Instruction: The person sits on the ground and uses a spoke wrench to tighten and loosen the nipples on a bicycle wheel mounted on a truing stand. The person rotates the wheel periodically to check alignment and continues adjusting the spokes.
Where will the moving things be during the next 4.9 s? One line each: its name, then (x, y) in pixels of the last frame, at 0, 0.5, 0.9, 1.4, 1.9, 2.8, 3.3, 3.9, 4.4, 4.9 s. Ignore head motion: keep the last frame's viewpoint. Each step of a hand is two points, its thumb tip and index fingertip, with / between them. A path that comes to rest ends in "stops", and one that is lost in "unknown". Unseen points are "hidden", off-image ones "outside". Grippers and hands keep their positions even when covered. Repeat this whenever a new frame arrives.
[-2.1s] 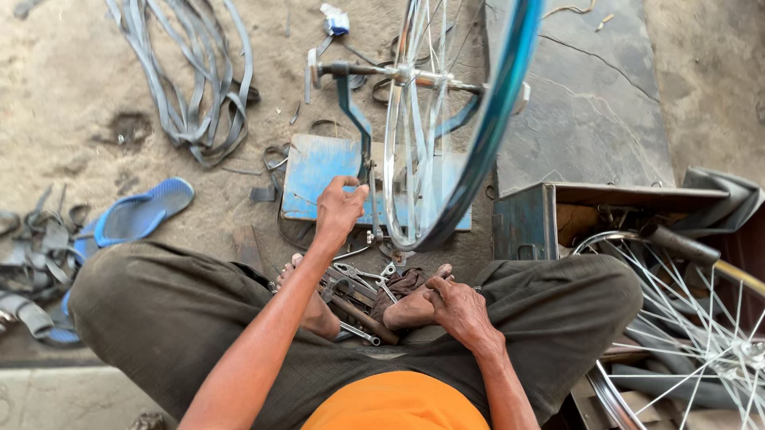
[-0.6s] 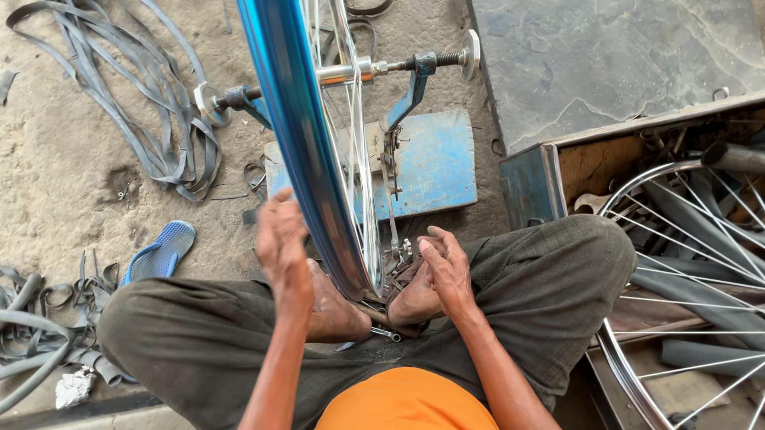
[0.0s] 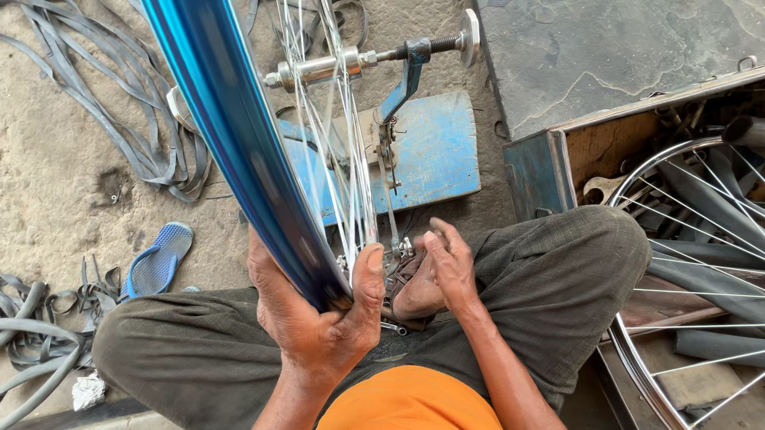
blue-rimmed bicycle wheel: (287, 107) (300, 106) (307, 102) (308, 101) (306, 101) (303, 105) (317, 109) (327, 112) (323, 112) (317, 109)
left hand: (377, 254)/(260, 208) (388, 255)/(281, 203) (394, 245)/(287, 189) (385, 235)/(272, 143) (399, 282)/(331, 185) (307, 293)/(288, 260) (296, 253)/(267, 215) (388, 241)/(272, 167) (385, 222)/(284, 158) (402, 302)/(375, 249)
right hand: (428, 237)/(425, 227) (428, 239)/(422, 230) (427, 242)/(422, 233) (409, 254)/(413, 229) (408, 240)/(405, 243) (404, 255)/(405, 240) (403, 255)/(404, 240) (404, 246)/(404, 240) (406, 255)/(405, 241) (406, 247)/(406, 238)

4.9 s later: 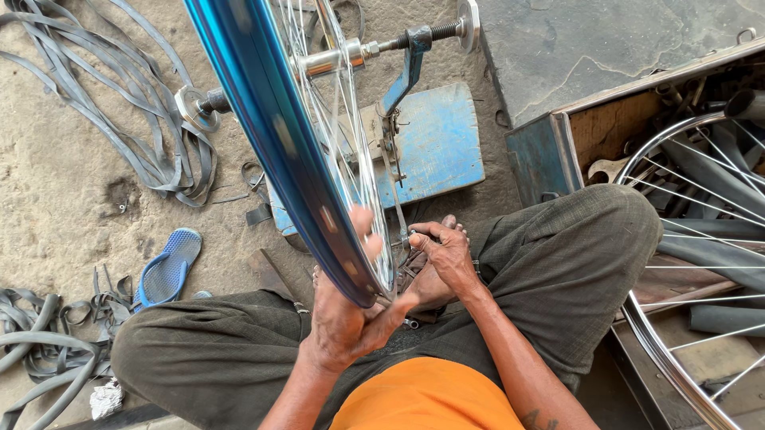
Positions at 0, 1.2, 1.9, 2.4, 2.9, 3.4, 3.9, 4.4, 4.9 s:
left hand: (408, 294)/(377, 242) (361, 301)/(354, 282) (320, 286)/(308, 261) (336, 315)/(310, 272) (366, 307)/(322, 271) (362, 296)/(320, 272) (366, 295)/(334, 279) (370, 302)/(357, 286) (376, 309)/(363, 302)

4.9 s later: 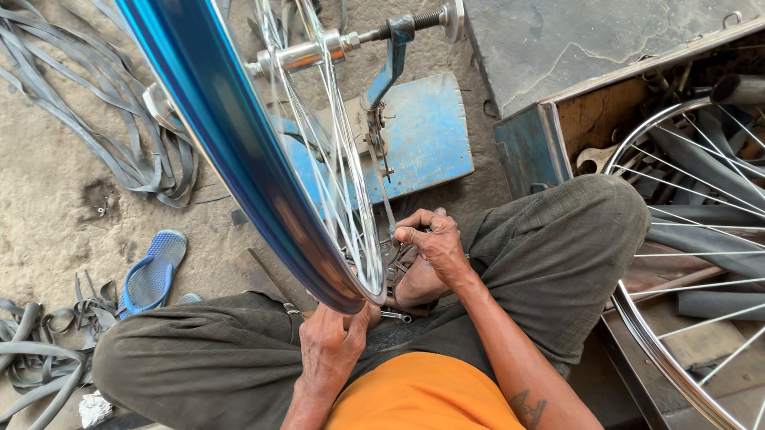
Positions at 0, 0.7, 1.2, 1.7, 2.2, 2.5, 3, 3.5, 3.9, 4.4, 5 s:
blue-rimmed bicycle wheel: (275, 98) (276, 97) (276, 98) (276, 96) (277, 96) (277, 95) (281, 95) (351, 73) (368, 37) (337, 20) (344, 14)
left hand: (368, 305)/(355, 299) (372, 298)/(360, 273) (373, 297)/(361, 270) (374, 296)/(363, 271) (372, 293)/(364, 266) (372, 294)/(365, 271) (371, 292)/(370, 273) (355, 186)/(345, 163) (337, 164)/(352, 150) (339, 171)/(354, 155) (346, 169)/(354, 157)
right hand: (397, 233)/(399, 228) (397, 234)/(398, 229) (396, 234)/(398, 229) (397, 234)/(399, 229) (399, 234)/(400, 228) (399, 233)/(400, 228) (399, 231)/(401, 226) (413, 218)/(413, 216) (412, 213)/(412, 205) (397, 211)/(398, 206) (406, 210)/(406, 202)

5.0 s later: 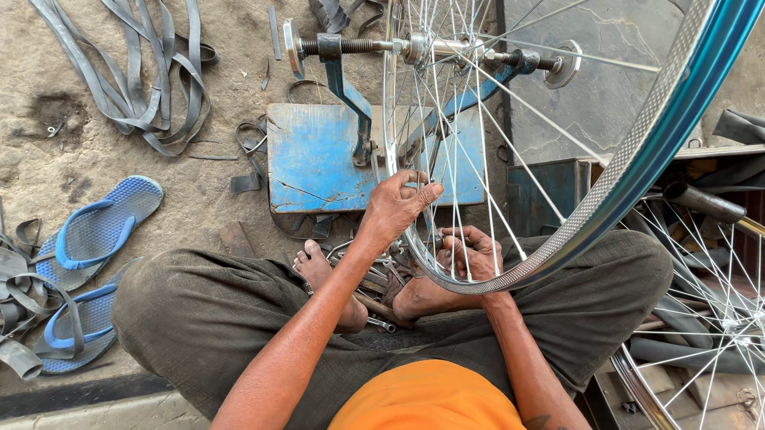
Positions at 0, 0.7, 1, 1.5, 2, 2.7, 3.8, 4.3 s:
left hand: (441, 190)/(427, 181) (451, 189)/(439, 192) (444, 192)/(432, 191) (448, 184)/(432, 187) (441, 184)/(436, 185) (441, 180)/(436, 186) (443, 200)/(423, 168) (440, 198)/(424, 174)
right hand: (450, 239)/(445, 232) (450, 238)/(445, 234) (449, 238)/(444, 234) (449, 239)/(445, 231) (450, 237)/(446, 233) (451, 237)/(446, 233) (469, 226)/(469, 217) (457, 230)/(457, 206)

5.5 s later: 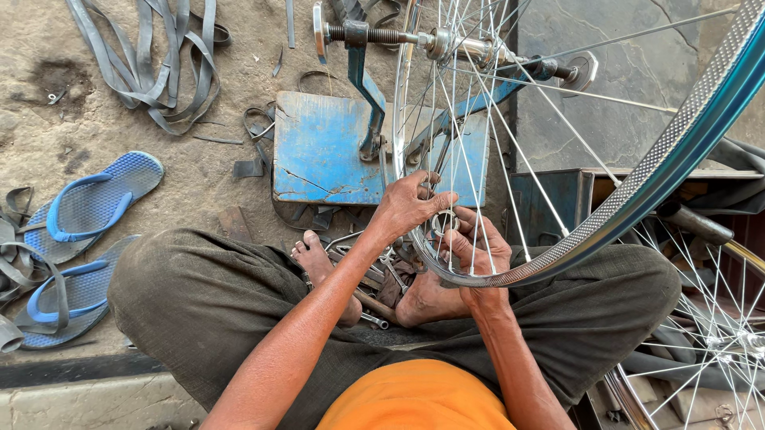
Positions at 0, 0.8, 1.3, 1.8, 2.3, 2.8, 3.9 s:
small silver spoke wrench: (447, 222) (446, 229) (445, 233) (439, 241) (436, 243) (438, 255) (435, 241)
left hand: (453, 200)/(436, 182) (454, 199)/(435, 180) (453, 209)/(436, 180) (443, 201)/(414, 209) (445, 217)/(442, 211) (446, 243)/(457, 231) (448, 226)/(423, 233)
right hand: (450, 234)/(454, 211) (451, 235)/(452, 217) (444, 240)/(446, 225) (440, 235)/(443, 222) (437, 238)/(443, 228) (461, 249)/(467, 236) (452, 238)/(439, 227)

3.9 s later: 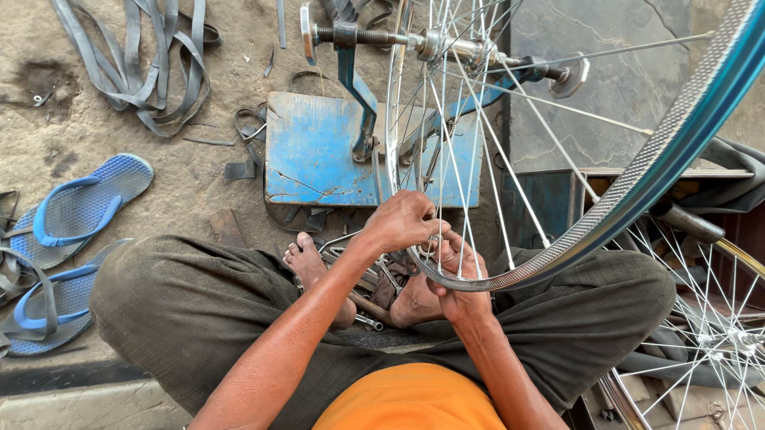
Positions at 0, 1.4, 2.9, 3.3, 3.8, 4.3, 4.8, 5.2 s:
small silver spoke wrench: (432, 244) (432, 249) (432, 235) (444, 244) (440, 233) (425, 228) (422, 234) (428, 236)
left hand: (445, 228)/(419, 235) (446, 231)/(427, 223) (437, 176)/(418, 149) (446, 187)/(418, 146) (437, 182)/(409, 145) (437, 189)/(417, 155) (429, 216)/(427, 225) (428, 245)/(433, 223)
right hand: (448, 240)/(435, 229) (450, 238)/(434, 237) (431, 242)/(426, 221) (454, 242)/(446, 232) (449, 237)/(450, 217) (432, 229)/(434, 218) (427, 237)/(429, 226) (447, 243)/(442, 235)

